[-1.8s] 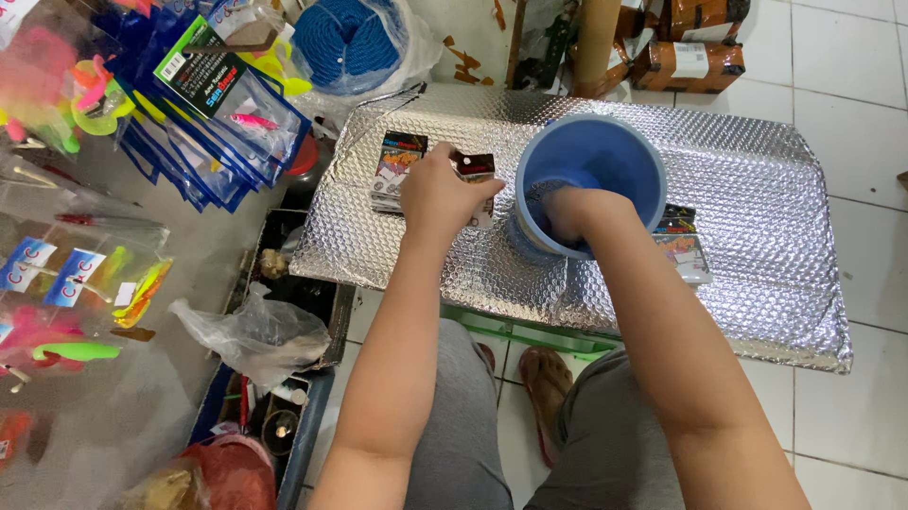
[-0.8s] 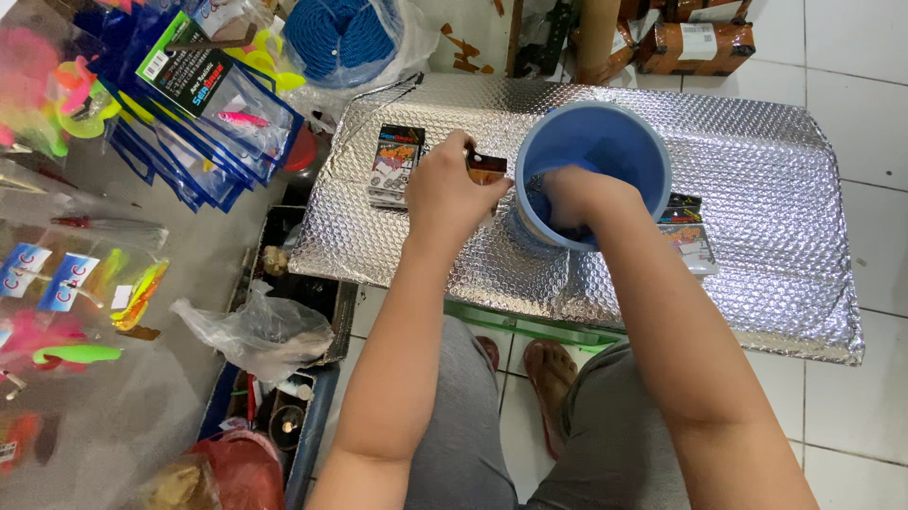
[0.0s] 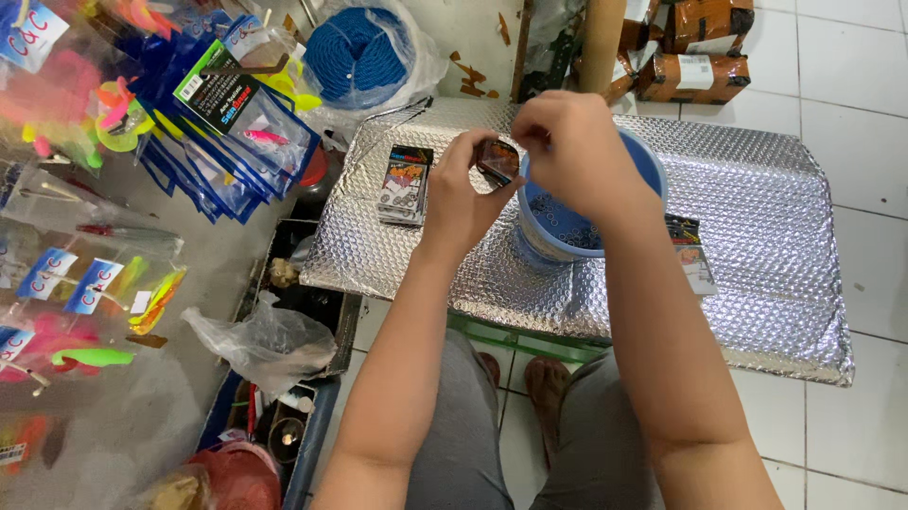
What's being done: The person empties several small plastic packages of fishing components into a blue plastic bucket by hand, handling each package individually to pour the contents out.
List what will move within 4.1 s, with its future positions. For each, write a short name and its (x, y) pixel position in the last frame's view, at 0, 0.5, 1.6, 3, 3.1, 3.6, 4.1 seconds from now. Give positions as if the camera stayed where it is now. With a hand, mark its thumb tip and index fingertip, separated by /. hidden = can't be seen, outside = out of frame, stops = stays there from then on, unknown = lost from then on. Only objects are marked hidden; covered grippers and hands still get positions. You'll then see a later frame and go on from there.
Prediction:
left hand: (521, 177)/(496, 139) (525, 182)/(500, 143) (512, 175)/(475, 134) stops
right hand: (543, 141)/(522, 145) (518, 163)/(507, 174) (567, 209)/(554, 200) (564, 256)/(560, 247) (570, 259)/(564, 250) (556, 211)/(549, 209) (518, 132)/(504, 132)

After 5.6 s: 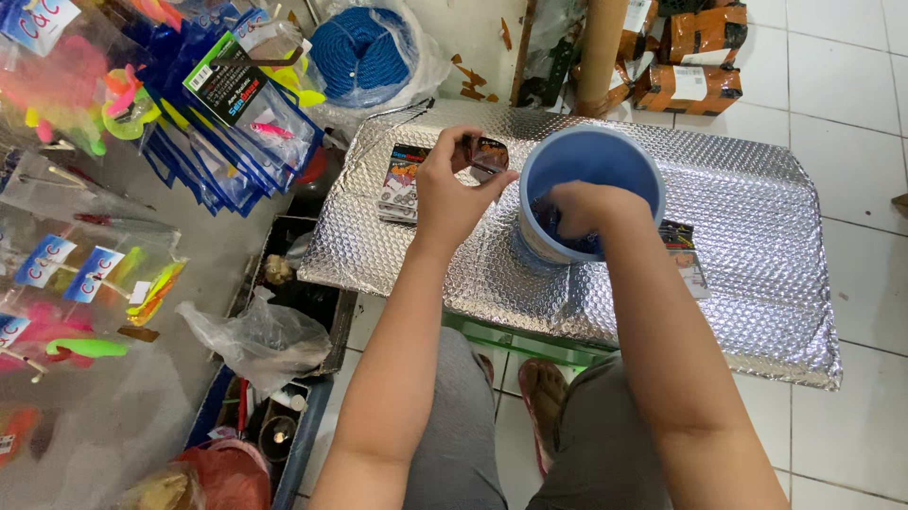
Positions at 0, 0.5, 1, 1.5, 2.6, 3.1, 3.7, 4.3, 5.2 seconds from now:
right hand: (572, 228)/(560, 222) (556, 261)/(549, 243) (559, 254)/(557, 241) (557, 246)/(551, 238) (559, 209)/(552, 203) (508, 130)/(496, 120) (495, 136)/(482, 128) (573, 198)/(560, 193) (565, 265)/(563, 249)

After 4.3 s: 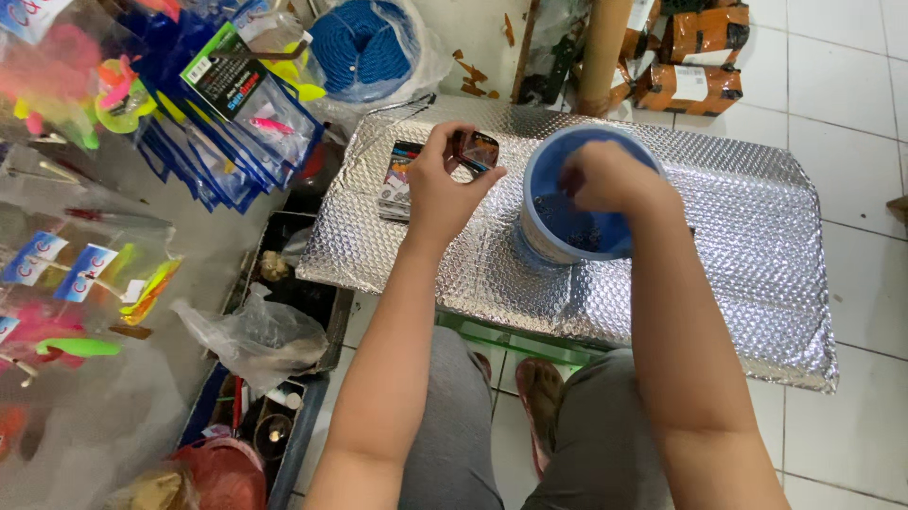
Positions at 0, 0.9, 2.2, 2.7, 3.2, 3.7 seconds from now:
right hand: (576, 200)/(563, 195) (567, 267)/(565, 251) (572, 188)/(564, 181) (506, 123)/(509, 121) (489, 137)/(484, 134) (548, 112)/(552, 108)

